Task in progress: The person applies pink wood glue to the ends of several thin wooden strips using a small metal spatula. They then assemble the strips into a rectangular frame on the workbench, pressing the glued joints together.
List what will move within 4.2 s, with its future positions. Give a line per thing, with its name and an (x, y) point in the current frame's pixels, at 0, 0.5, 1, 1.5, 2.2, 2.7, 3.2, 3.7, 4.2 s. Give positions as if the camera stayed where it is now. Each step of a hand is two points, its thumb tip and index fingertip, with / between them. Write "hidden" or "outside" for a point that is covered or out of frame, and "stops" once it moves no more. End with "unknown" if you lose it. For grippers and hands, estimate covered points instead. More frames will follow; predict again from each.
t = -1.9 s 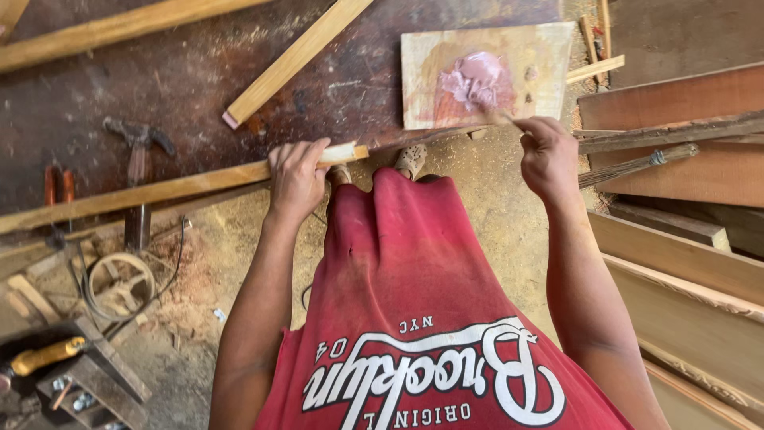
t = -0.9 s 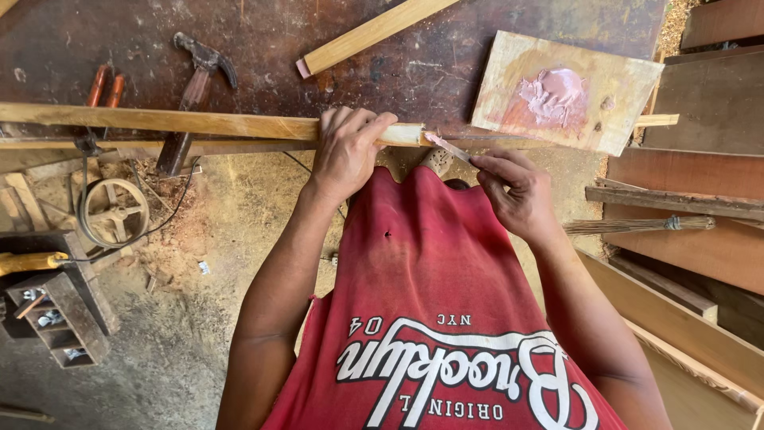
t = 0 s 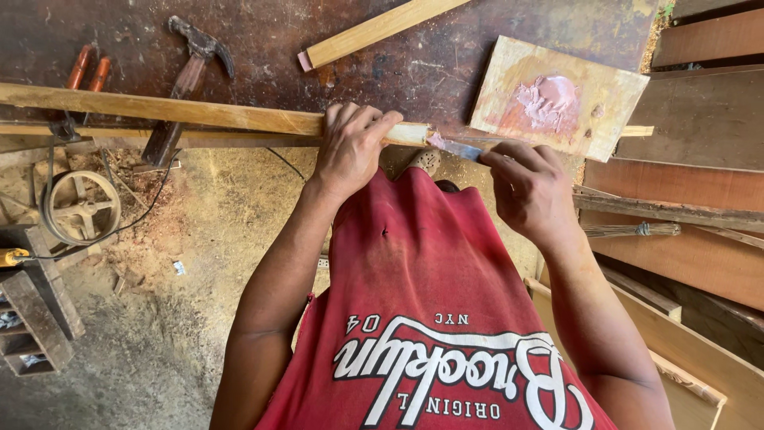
long wooden strip: (215, 113) (220, 113) (225, 111) (222, 112) (229, 101) (230, 106) (210, 89) (200, 91) (191, 89)
small metal spatula with dark handle: (468, 150) (480, 146) (472, 156) (484, 131) (497, 154) (457, 157) (469, 157) (453, 157) (461, 154)
left hand: (376, 129)/(398, 116) (375, 131)/(400, 117) (380, 134)/(402, 113) (382, 134)/(402, 115) (388, 118)/(405, 95) (404, 121)/(421, 84) (406, 115)/(428, 82) (401, 105)/(426, 68) (399, 106)/(422, 68)
right hand: (499, 170)/(487, 157) (502, 161)/(493, 151) (487, 173)/(486, 158) (517, 146)/(498, 134) (518, 175)/(510, 162) (473, 182)/(463, 162) (477, 197)/(470, 179) (450, 200)/(456, 168) (463, 188)/(461, 156)

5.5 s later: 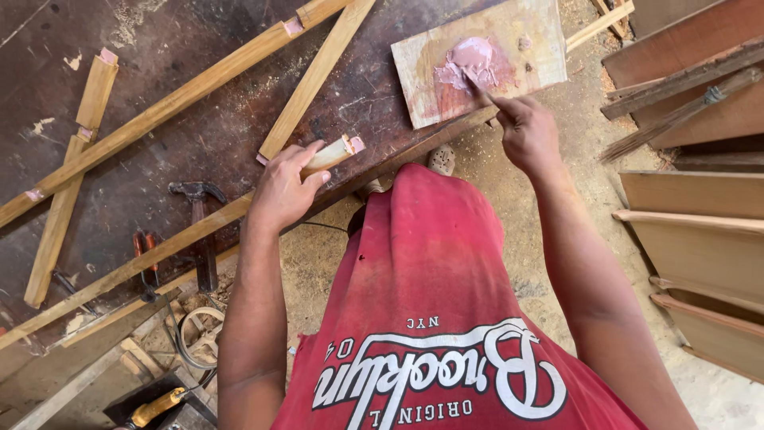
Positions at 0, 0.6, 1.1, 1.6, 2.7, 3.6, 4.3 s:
small metal spatula with dark handle: (483, 96) (441, 150) (381, 154) (382, 156) (495, 98) (485, 115) (421, 168)
left hand: (326, 175)/(318, 140) (330, 152)/(316, 141) (319, 149)/(313, 141) (324, 145)/(316, 139) (307, 157)/(297, 155) (346, 176)/(325, 159) (341, 185)/(341, 185)
right hand: (501, 112)/(498, 101) (465, 166)/(452, 155) (403, 173)/(391, 159) (402, 179)/(390, 162) (514, 115)/(509, 108) (503, 129)/(497, 123) (446, 175)/(440, 164)

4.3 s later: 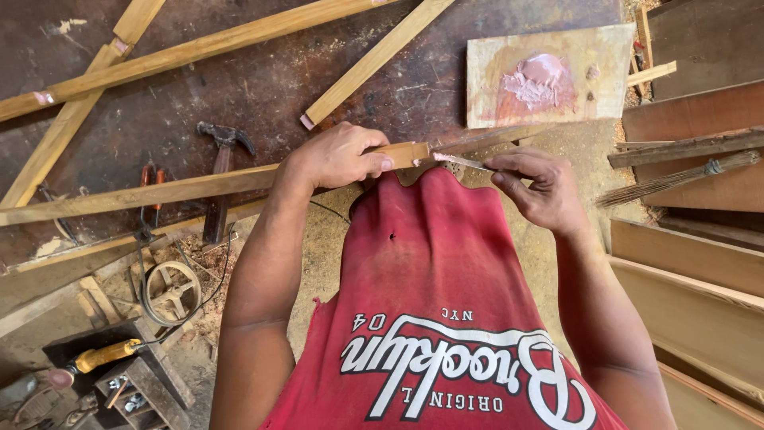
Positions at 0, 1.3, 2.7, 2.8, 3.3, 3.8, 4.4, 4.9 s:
long wooden strip: (215, 185) (231, 188) stops
small metal spatula with dark handle: (472, 164) (470, 148) (468, 145) (465, 149) (472, 139) (471, 146) stops
left hand: (389, 161)/(384, 162) (400, 158)/(398, 151) (396, 160)/(392, 160) (397, 161)/(394, 157) (397, 155)/(394, 150) (396, 155)/(393, 151) (400, 156)/(398, 148) (399, 157)/(397, 155)
right hand: (495, 176)/(493, 164) (510, 152)/(495, 144) (496, 152)/(483, 141) (496, 158)/(482, 146) (503, 145)/(491, 135) (507, 162)/(492, 151) (497, 164)/(486, 151) (493, 159)/(482, 143)

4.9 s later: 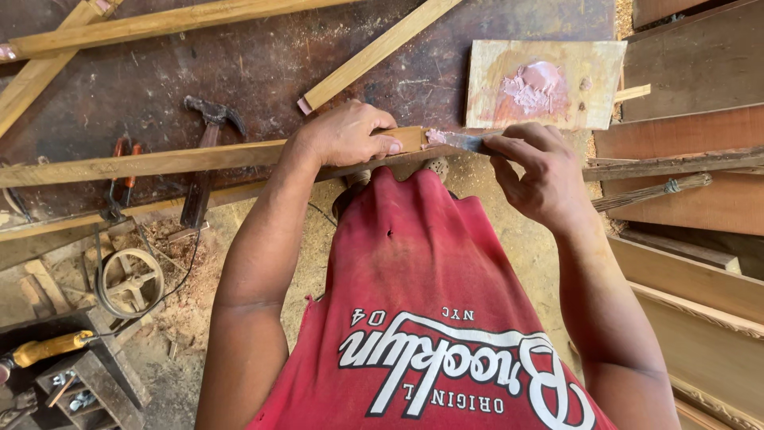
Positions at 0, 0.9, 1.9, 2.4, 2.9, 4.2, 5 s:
long wooden strip: (215, 158) (210, 152) (208, 161) (209, 160) (209, 161) (198, 158) (170, 146)
small metal spatula with dark handle: (472, 143) (469, 143) (448, 142) (438, 135) (447, 140) (478, 143) (429, 119)
left hand: (398, 145)/(392, 143) (387, 130)/(393, 101) (381, 127)/(387, 113) (375, 122)/(379, 110) (373, 132)/(379, 115) (372, 144)/(370, 124) (353, 137)/(351, 113)
right hand: (494, 157)/(488, 140) (494, 164)/(489, 155) (479, 157)/(473, 143) (461, 158)/(456, 145) (482, 156)/(477, 140) (480, 146)/(480, 147) (430, 123)/(430, 128)

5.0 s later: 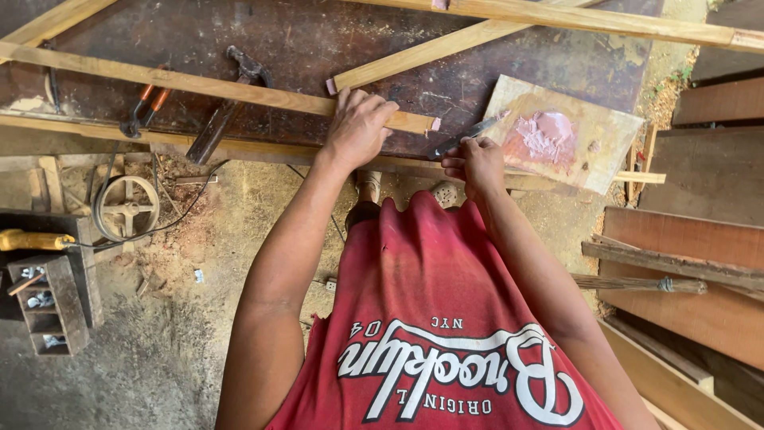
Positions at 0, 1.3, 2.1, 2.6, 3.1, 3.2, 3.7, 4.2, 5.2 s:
long wooden strip: (217, 88) (201, 125) (256, 89) (111, 89) (208, 163) (215, 176) (109, 319) (19, 44) (458, 262)
small metal spatula with dark handle: (468, 134) (486, 154) stops
left hand: (390, 130)/(395, 107) (182, 82)/(169, 68) (131, 40)/(140, 40) (124, 58)/(120, 42) (180, 136)/(164, 115) (201, 148)/(189, 134) (265, 232)/(216, 221) (283, 232)/(258, 225) (111, 129)/(77, 104)
right hand: (466, 139)/(465, 144) (456, 133)/(448, 91) (477, 143)/(464, 117) (496, 173)/(499, 155) (509, 175)/(505, 135) (496, 176)/(488, 126) (415, 201)/(394, 163) outside (446, 240)/(469, 206)

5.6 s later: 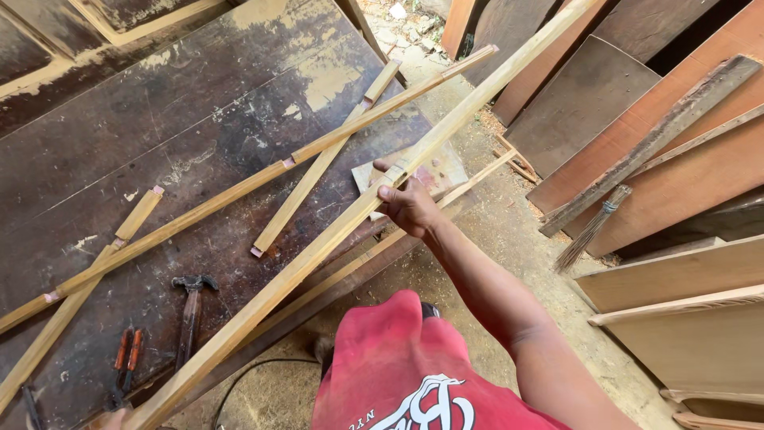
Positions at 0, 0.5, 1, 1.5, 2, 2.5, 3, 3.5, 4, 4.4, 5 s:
long wooden strip: (364, 205) (346, 176) (140, 249) (157, 183) (159, 188) (191, 177) (118, 186) stops
small metal spatula with dark handle: (378, 185) (378, 185) (378, 185) (378, 185) (378, 185) (378, 185) (364, 178) (356, 159) (374, 135) (371, 133) (337, 133)
left hand: (159, 368)/(134, 362) (138, 332)/(116, 319) (146, 256)/(129, 257) (168, 197)/(148, 191) (168, 206)/(150, 196) (189, 201)/(181, 190) (186, 234)/(167, 216) (210, 253)/(197, 234) (210, 263)/(200, 250) (219, 257)/(210, 245) (206, 181)/(198, 165)
right hand: (381, 189)/(376, 164) (373, 172)/(366, 156) (381, 141)/(381, 133) (389, 206)/(382, 207) (397, 248)/(397, 243) (422, 272)/(429, 274) (408, 191)/(416, 199) (376, 201)/(385, 209) (418, 180)/(415, 171) (418, 175)/(410, 170) (402, 169)/(407, 168)

